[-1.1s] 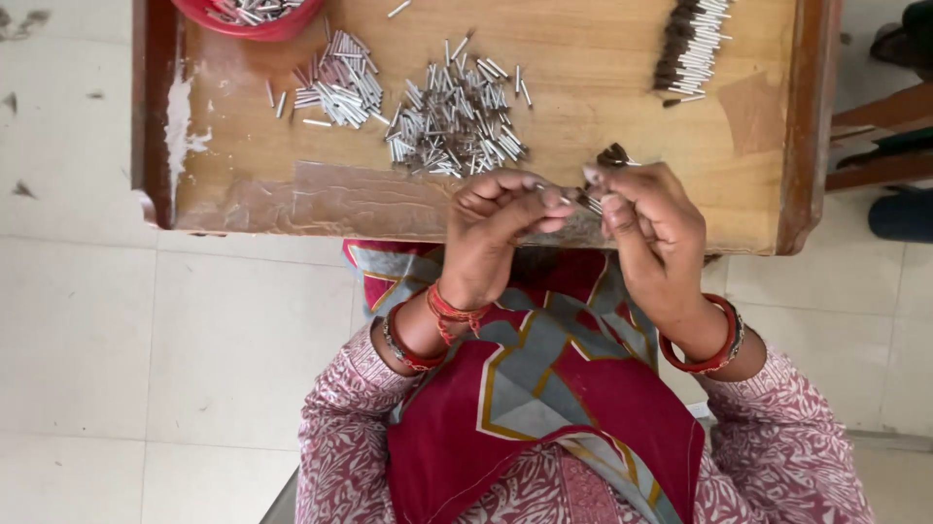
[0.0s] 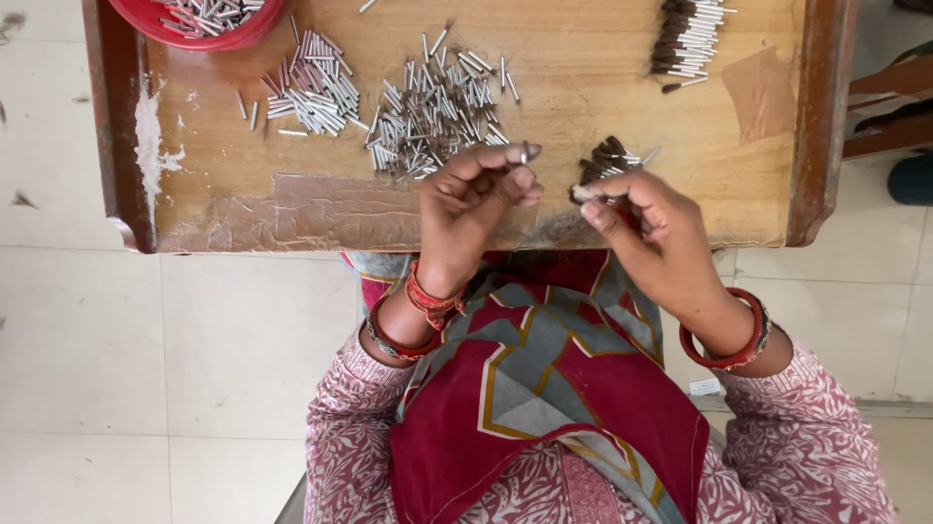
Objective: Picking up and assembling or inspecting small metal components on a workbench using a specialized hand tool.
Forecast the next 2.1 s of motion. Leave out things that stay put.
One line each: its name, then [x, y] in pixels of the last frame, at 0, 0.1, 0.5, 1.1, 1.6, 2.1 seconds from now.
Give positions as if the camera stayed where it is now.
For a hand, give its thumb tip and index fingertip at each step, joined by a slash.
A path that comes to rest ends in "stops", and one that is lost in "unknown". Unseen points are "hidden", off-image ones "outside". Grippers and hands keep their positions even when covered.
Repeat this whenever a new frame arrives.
red-handled tool with metal tip: [615, 199] [631, 188] [633, 188] [629, 187] [543, 82] [581, 130]
small metal ferrule with brown bristles: [526, 153] [556, 180] [575, 205] hidden hidden hidden
left hand: [516, 175]/[517, 152] [542, 198]/[542, 175] [566, 219]/[565, 205] [563, 263]/[572, 243] [513, 159]/[492, 132] [554, 203]/[561, 188]
right hand: [590, 216]/[586, 203] [600, 188]/[606, 180] [586, 204]/[595, 196] [600, 208]/[626, 202] [531, 110]/[549, 92] [590, 135]/[557, 129]

